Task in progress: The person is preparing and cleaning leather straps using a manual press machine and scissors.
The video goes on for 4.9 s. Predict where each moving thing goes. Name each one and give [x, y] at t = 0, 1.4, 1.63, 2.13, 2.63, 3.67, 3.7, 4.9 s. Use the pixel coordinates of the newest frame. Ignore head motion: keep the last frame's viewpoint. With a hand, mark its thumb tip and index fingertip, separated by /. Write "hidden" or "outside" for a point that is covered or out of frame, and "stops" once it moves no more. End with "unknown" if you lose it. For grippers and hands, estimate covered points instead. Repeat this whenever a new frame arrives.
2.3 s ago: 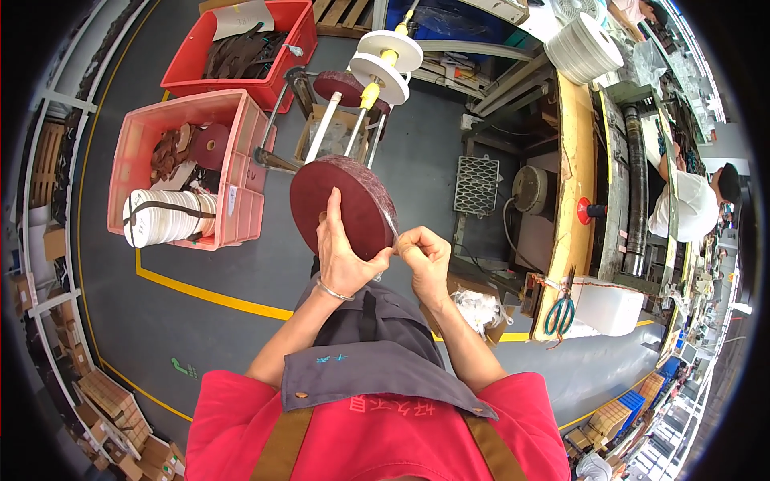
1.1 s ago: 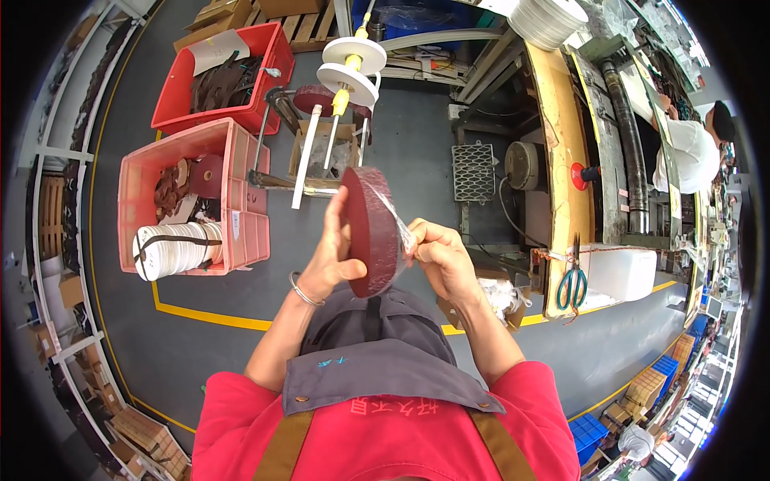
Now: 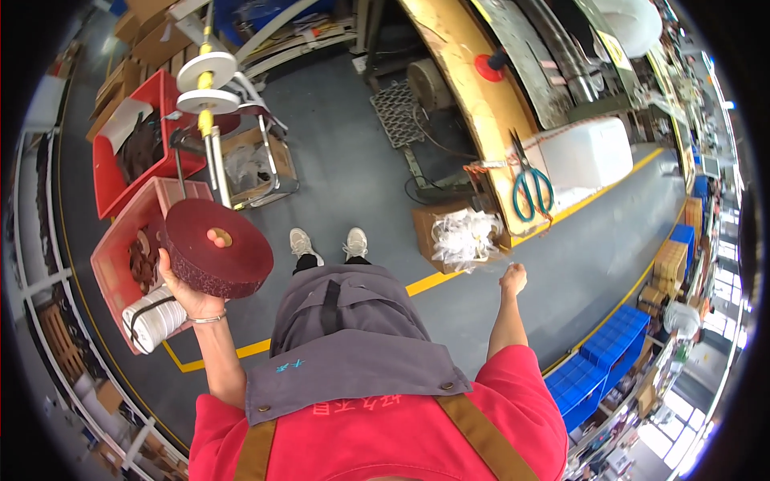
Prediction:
maroon leather strap roll: [218, 247] [274, 255] [272, 247] [267, 258] [269, 261] [217, 343] [216, 348] [247, 286]
left hand: [161, 252]/[191, 223] [220, 240]/[255, 231] [229, 252]/[257, 229] [269, 250]/[252, 234] [271, 248]/[255, 234] [227, 425]/[196, 340] [230, 428]/[197, 349] [217, 295]/[227, 280]
right hand: [510, 264]/[510, 266] [322, 300]/[295, 240] [322, 292]/[300, 246] [305, 273]/[281, 256] [298, 266]/[289, 254] [450, 67]/[447, 69] [448, 63]/[445, 65] [295, 297]/[268, 266]

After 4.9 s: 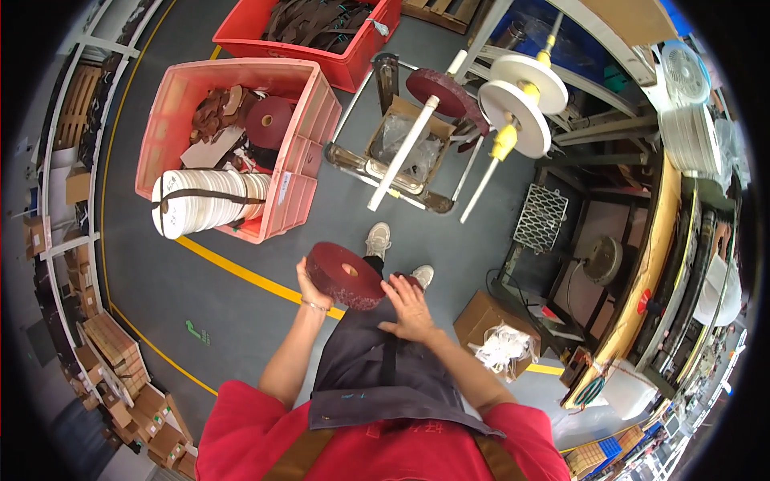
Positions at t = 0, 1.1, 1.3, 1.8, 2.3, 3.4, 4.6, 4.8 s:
maroon leather strap roll: [345, 275] [368, 189] [371, 167] [405, 128] [417, 134] hidden [475, 182] [471, 177]
narrow white tape roll: [514, 119] [514, 119] [514, 119] [514, 119] [514, 119] [514, 119] [459, 135] [465, 131]
left hand: [305, 256]/[327, 250] [361, 209]/[366, 214] [367, 201]/[370, 202] [373, 203]/[368, 194] [404, 138]/[412, 113] [431, 167]/[429, 164] [472, 182]/[468, 178] [479, 188]/[471, 186]
right hand: [386, 325]/[388, 282] [379, 201]/[385, 193] [383, 184]/[392, 177] [417, 147]/[423, 132] [431, 164]/[452, 145] [512, 137]/[516, 131] [480, 193]/[478, 188] [484, 193]/[481, 190]

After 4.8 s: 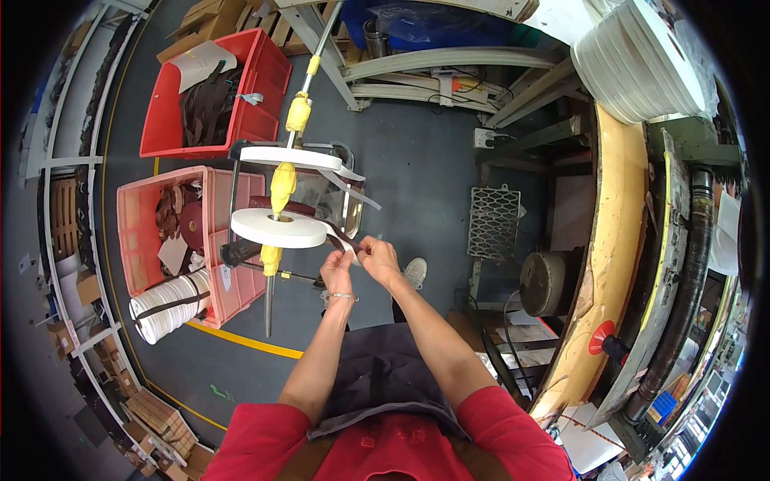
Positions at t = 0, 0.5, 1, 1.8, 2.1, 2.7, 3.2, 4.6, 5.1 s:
maroon leather strap roll: [344, 240] [357, 232] [412, 222] [545, 259] [586, 277] [606, 264] [586, 285] [597, 297] [596, 306]
teal-handled scissors: hidden hidden hidden [561, 443] [561, 443] [542, 425] [542, 449] [578, 357] [586, 363]
narrow white tape roll: [279, 226] [278, 225] [282, 227] [314, 164] stops
left hand: [351, 252]/[348, 249] [368, 252]/[357, 238] [408, 218]/[414, 202] [540, 261]/[533, 262] [586, 280]/[579, 280] [609, 268]/[600, 268] [587, 283]/[582, 287] [600, 300]/[590, 302] [601, 312]/[587, 313]
right hand: [363, 252]/[362, 248] [375, 240]/[378, 239] [427, 224]/[437, 231] [568, 266]/[563, 256] [565, 392]/[566, 384] [524, 438]/[535, 432] [528, 463]/[539, 440] [578, 337]/[564, 333] [583, 350]/[568, 336]

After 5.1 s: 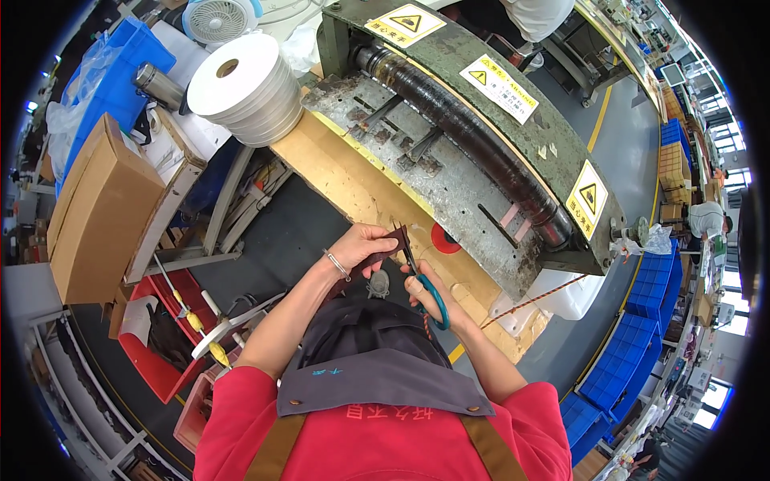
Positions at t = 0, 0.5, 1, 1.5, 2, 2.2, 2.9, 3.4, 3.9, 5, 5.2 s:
maroon leather strap roll: [390, 242] [393, 247] [393, 247] [392, 242] [391, 239] [391, 238] [388, 235] [388, 236] [385, 238] [389, 191] [393, 188]
teal-handled scissors: [421, 279] [427, 278] [432, 278] [436, 270] [431, 262] [432, 260] [434, 265] [430, 263] [413, 243] [449, 252] [452, 246]
left hand: [396, 241]/[391, 252] [397, 246]/[392, 257] [396, 245]/[396, 253] [399, 239]/[400, 244] [399, 237]/[401, 241] [398, 235]/[399, 239] [396, 235]/[397, 240] [396, 237]/[395, 242] [388, 243]/[383, 243] [393, 188]/[387, 196] [397, 184]/[390, 190]
right hand: [407, 277]/[405, 272] [415, 281]/[410, 270] [416, 284]/[423, 277] [419, 271]/[425, 270] [416, 264]/[423, 261] [416, 264]/[423, 260] [415, 270]/[430, 265] [411, 264]/[423, 260] [395, 250]/[406, 233] [433, 261]/[437, 246] [436, 252]/[448, 233]

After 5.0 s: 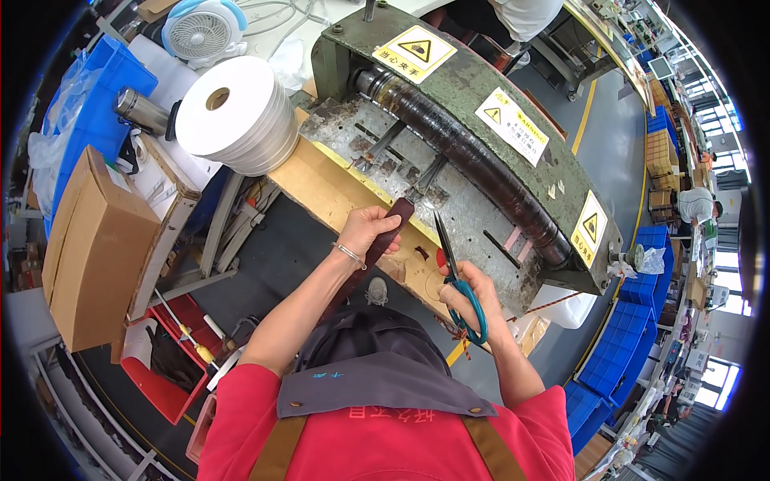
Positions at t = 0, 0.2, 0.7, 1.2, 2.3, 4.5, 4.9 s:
maroon leather strap roll: [395, 220] [399, 216] [407, 207] [407, 208] [403, 213] [408, 213] [409, 210]
teal-handled scissors: [458, 283] [461, 277] [471, 260] [454, 252] [431, 256] [448, 219] [450, 203]
left hand: [399, 217]/[392, 225] [403, 213]/[395, 219] [408, 206]/[396, 207] [410, 207]/[398, 205] [399, 214]/[391, 205] [400, 226]/[396, 224] [407, 211]/[408, 224]
right hand: [444, 290]/[446, 274] [446, 282]/[455, 261] [462, 261]/[455, 253] [455, 231]/[435, 249] [438, 243]/[416, 245] [449, 199]/[433, 218] [454, 181]/[437, 199]

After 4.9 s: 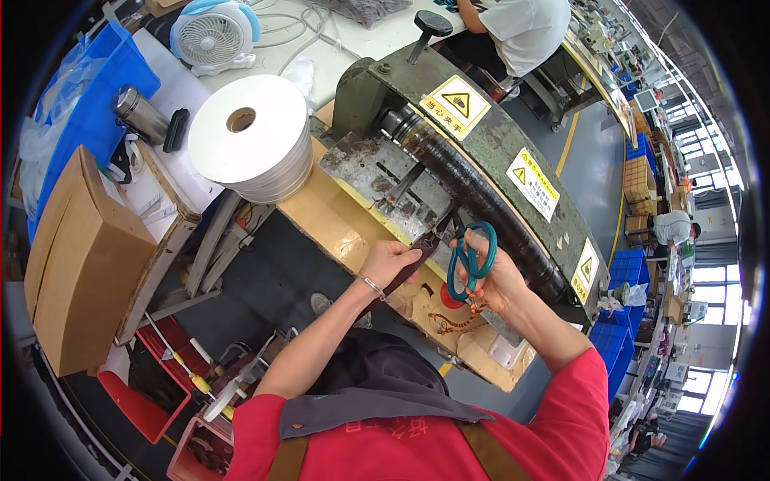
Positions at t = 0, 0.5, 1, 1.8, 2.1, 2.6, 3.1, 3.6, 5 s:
maroon leather strap roll: [420, 250] [425, 252] [426, 252] [427, 251] [426, 251] [426, 251] [428, 252] [428, 250] [405, 265]
teal-handled scissors: [467, 249] [473, 246] [467, 247] [461, 256] [461, 251] [470, 247] [467, 244] [467, 250] [464, 354]
left hand: [418, 252]/[418, 263] [423, 257]/[420, 268] [421, 258]/[417, 271] [424, 257]/[420, 270] [424, 258]/[420, 271] [425, 258]/[420, 270] [424, 258]/[420, 271] [425, 255]/[420, 269] [494, 191]/[508, 175]
right hand: [473, 229]/[453, 244] [476, 222]/[459, 240] [471, 224]/[453, 241] [466, 233]/[449, 249] [466, 229]/[448, 244] [475, 224]/[456, 240] [474, 220]/[455, 235] [472, 225]/[454, 241] [461, 366]/[460, 338]

